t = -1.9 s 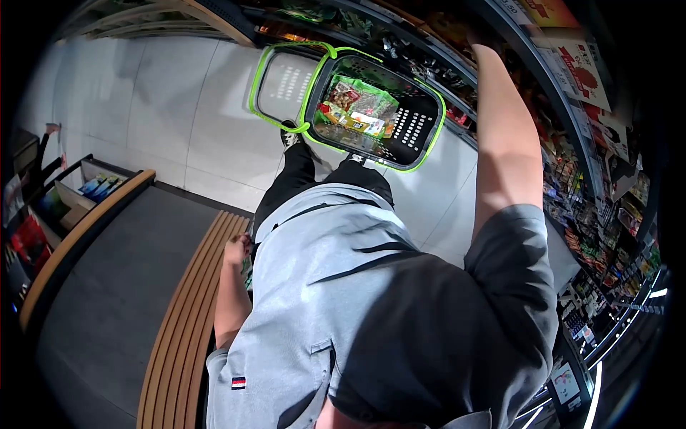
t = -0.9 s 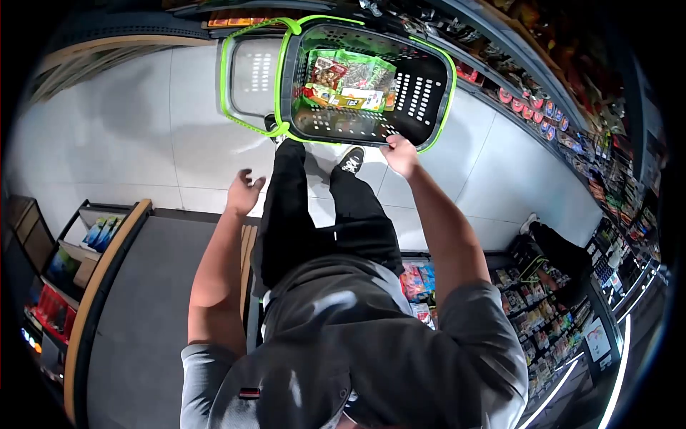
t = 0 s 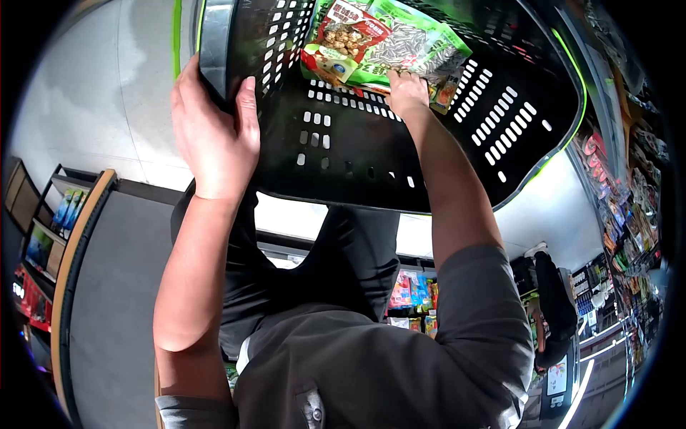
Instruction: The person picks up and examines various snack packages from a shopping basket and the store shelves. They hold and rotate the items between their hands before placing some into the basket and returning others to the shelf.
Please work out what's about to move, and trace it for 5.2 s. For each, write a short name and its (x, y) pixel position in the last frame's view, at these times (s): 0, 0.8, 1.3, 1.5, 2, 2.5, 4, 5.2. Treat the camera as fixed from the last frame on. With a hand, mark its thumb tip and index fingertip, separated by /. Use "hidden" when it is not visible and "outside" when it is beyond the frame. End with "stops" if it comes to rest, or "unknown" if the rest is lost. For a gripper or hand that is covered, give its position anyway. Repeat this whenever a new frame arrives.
yellow snack pouch: hidden (332, 86) (247, 183) (250, 181) (248, 178) (247, 180) (287, 202) (280, 187)
white snack pouch with black lettering: hidden (393, 150) (300, 194) (296, 194) (297, 188) (298, 188) (316, 239) (290, 207)
small green and white snack packet: (444, 93) (444, 93) (444, 81) (449, 79) (440, 78) (442, 73) (236, 143) (204, 135)
left hand: (252, 81)/(202, 59) (373, 127)/(351, 86) (284, 193)/(277, 171) (280, 184)/(274, 165) (277, 177)/(271, 162) (275, 182)/(270, 163) (298, 216)/(278, 143) (279, 199)/(249, 159)
right hand: (392, 96)/(394, 79) (382, 150)/(372, 118) (426, 96)/(445, 97) (434, 99)/(451, 101) (413, 90)/(439, 99) (425, 91)/(439, 97) (305, 226)/(294, 201) (343, 53)/(352, 56)

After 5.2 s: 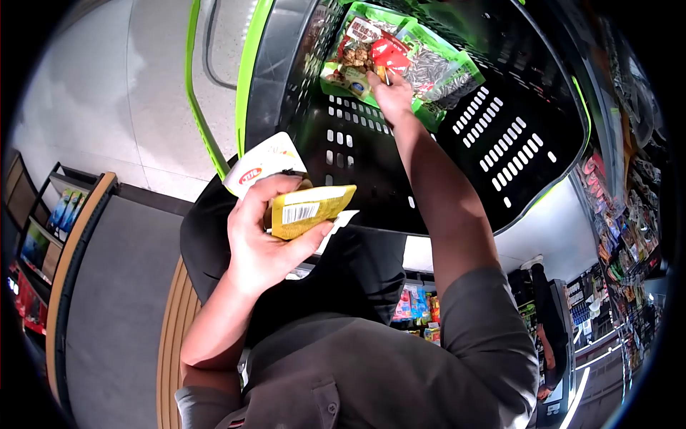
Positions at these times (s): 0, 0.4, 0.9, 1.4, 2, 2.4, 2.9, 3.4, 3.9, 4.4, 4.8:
yellow snack pouch: (311, 210) (306, 211) (308, 211) outside hidden hidden hidden hidden hidden hidden hidden
white snack pouch with black lettering: (330, 234) (320, 246) (326, 241) outside hidden hidden hidden hidden hidden hidden hidden
red and green pouch of round snacks: (357, 59) (354, 54) (355, 55) outside hidden hidden hidden hidden hidden hidden hidden
clear red-topped packet with orange snack: (390, 58) (384, 42) (369, 48) outside hidden hidden hidden hidden hidden hidden hidden
left hand: (323, 227)/(295, 187) (323, 231)/(295, 187) (322, 227)/(295, 183) outside unknown
right hand: (367, 74)/(374, 77) (364, 55)/(375, 60) (350, 73)/(359, 70) outside unknown

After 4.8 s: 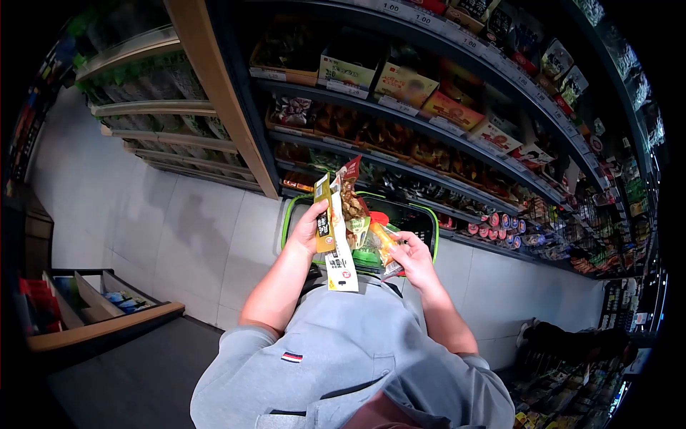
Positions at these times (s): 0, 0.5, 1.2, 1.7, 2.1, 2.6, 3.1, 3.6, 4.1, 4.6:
yellow snack pouch: (323, 217) (312, 212) (311, 193) (274, 190) (274, 188) (275, 196) (260, 206) (232, 243) (230, 257) (238, 268)
white snack pouch with black lettering: (340, 255) (330, 243) (328, 225) (289, 224) (285, 221) (289, 227) (277, 232) (254, 262) (249, 271) (256, 280)
red and green pouch of round snacks: (353, 204) (341, 198) (340, 179) (298, 178) (299, 176) (298, 184) (280, 192) (247, 226) (241, 245) (246, 254)
clear red-topped packet with orange snack: (384, 241) (378, 227) (385, 204) (365, 204) (363, 206) (359, 222) (353, 219) (318, 182) hidden hidden
left hand: (323, 203)/(343, 197) (306, 195)/(319, 194) (307, 176)/(321, 179) (272, 174)/(282, 178) (273, 170)/(283, 171) (273, 177)/(283, 179) (255, 186)/(265, 187) (225, 226)/(234, 224) (226, 248)/(235, 247) (228, 260)/(238, 258)
right hand: (392, 248)/(391, 238) (388, 242)/(385, 222) (398, 216)/(396, 207) (377, 217)/(376, 209) (376, 220)/(374, 214) (371, 231)/(369, 226) (369, 226)/(367, 222) (322, 184)/(322, 180) (305, 155)/(310, 152) (309, 153)/(313, 148)

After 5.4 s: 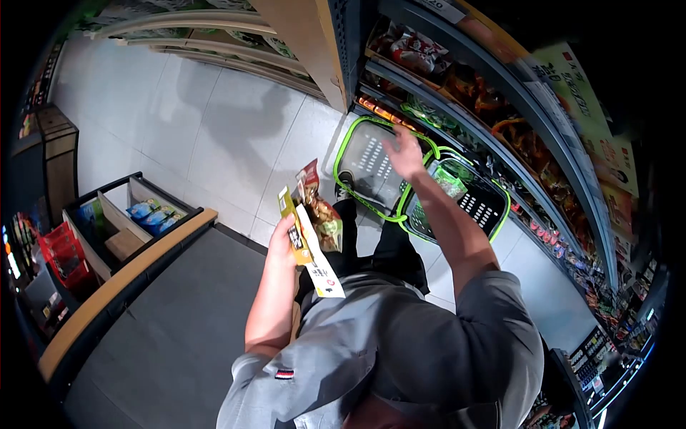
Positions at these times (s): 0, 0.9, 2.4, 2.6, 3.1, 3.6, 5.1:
yellow snack pouch: (294, 230) (455, 279) (515, 304) (535, 317) (534, 328) (539, 323) (541, 319)
white snack pouch with black lettering: (318, 263) (426, 325) (497, 325) (519, 337) (522, 343) (526, 338) (528, 336)
small green and white snack packet: hidden hidden (534, 284) (549, 299) (545, 311) hidden hidden
red and green pouch of round snacks: (319, 209) (502, 266) (533, 296) (559, 295) (580, 275) (581, 267) (574, 274)
left hand: (289, 218)/(302, 214) (477, 281)/(492, 246) (527, 295)/(530, 284) (546, 309)/(548, 296) (545, 316)/(547, 307) (549, 313)/(552, 302) (552, 308)/(553, 300)
right hand: (386, 140)/(395, 128) (507, 278)/(506, 261) (537, 299)/(537, 290) (563, 298)/(561, 290) (584, 279)/(581, 271) (585, 271)/(584, 263) (574, 281)/(575, 272)

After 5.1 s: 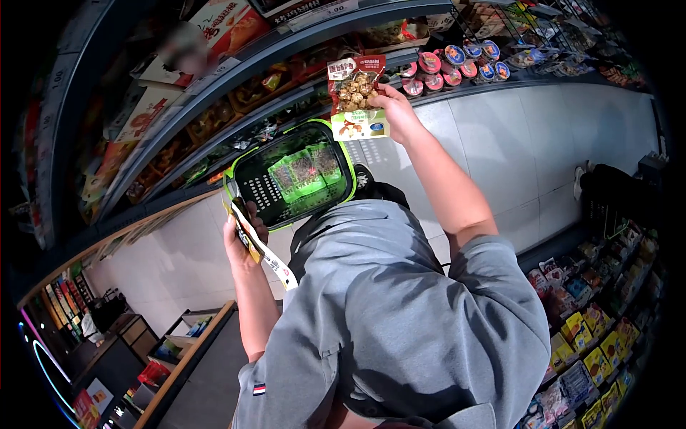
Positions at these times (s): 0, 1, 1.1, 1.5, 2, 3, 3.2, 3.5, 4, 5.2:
yellow snack pouch: (243, 233) (293, 176) (294, 170) (290, 154) (278, 163) (280, 163) (278, 163) (271, 185) (267, 190) (267, 202)
white snack pouch with black lettering: (270, 257) (321, 220) (324, 211) (334, 184) (318, 194) (310, 211) (313, 200) (300, 212) (295, 214) (292, 219)
small green and white snack packet: hidden hidden hidden hidden (268, 121) (285, 125) (281, 127) hidden hidden hidden
red and green pouch of round snacks: (357, 97) (337, 120) (343, 108) (340, 110) (313, 134) (347, 145) (363, 120) (451, 54) (422, 41) (407, 33)
left hand: (230, 215)/(239, 201) (293, 158)/(305, 145) (295, 152)/(306, 146) (289, 137)/(298, 126) (279, 146)/(279, 140) (275, 139)/(288, 126) (273, 144)/(283, 132) (263, 165)/(274, 152) (257, 170)/(266, 158) (253, 179)/(270, 171)
right hand: (369, 99)/(366, 88) (355, 122)/(347, 107) (358, 114)/(352, 100) (347, 129)/(337, 110) (392, 30)/(402, 17) (366, 129)/(345, 121) (393, 113)/(380, 101) (464, 68)/(459, 59) (422, 45)/(421, 36) (403, 31)/(400, 31)

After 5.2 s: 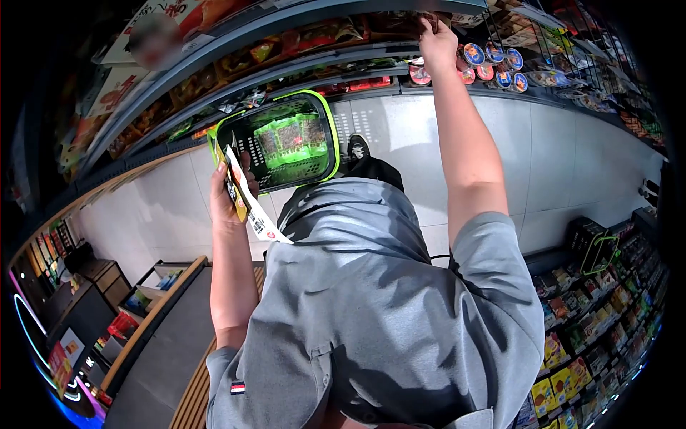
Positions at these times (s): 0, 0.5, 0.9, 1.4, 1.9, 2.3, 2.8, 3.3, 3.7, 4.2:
yellow snack pouch: (232, 188) (230, 196) (229, 190) (228, 189) (228, 192) (226, 200) (224, 194) (210, 176) (196, 179) (153, 206)
white snack pouch with black lettering: (255, 209) (253, 212) (254, 211) (253, 209) (253, 210) (252, 217) (256, 212) (253, 179) (241, 181) (183, 182)
left hand: (220, 163)/(239, 154) (218, 173)/(228, 161) (219, 171)/(230, 159) (216, 170)/(230, 160) (217, 174)/(231, 163) (213, 182)/(226, 170) (211, 179)/(225, 165) (198, 164)/(208, 152) (181, 167)/(191, 155) (141, 199)/(147, 177)
right hand: (420, 20)/(418, 19) (427, 32)/(432, 28) (414, 33)/(428, 10) (397, 22)/(406, 9) (394, 29)/(406, 22) (411, 28)/(429, 30) (410, 43)/(434, 38) (308, 165)/(301, 144) (256, 188)/(248, 183) (189, 165)/(185, 149)

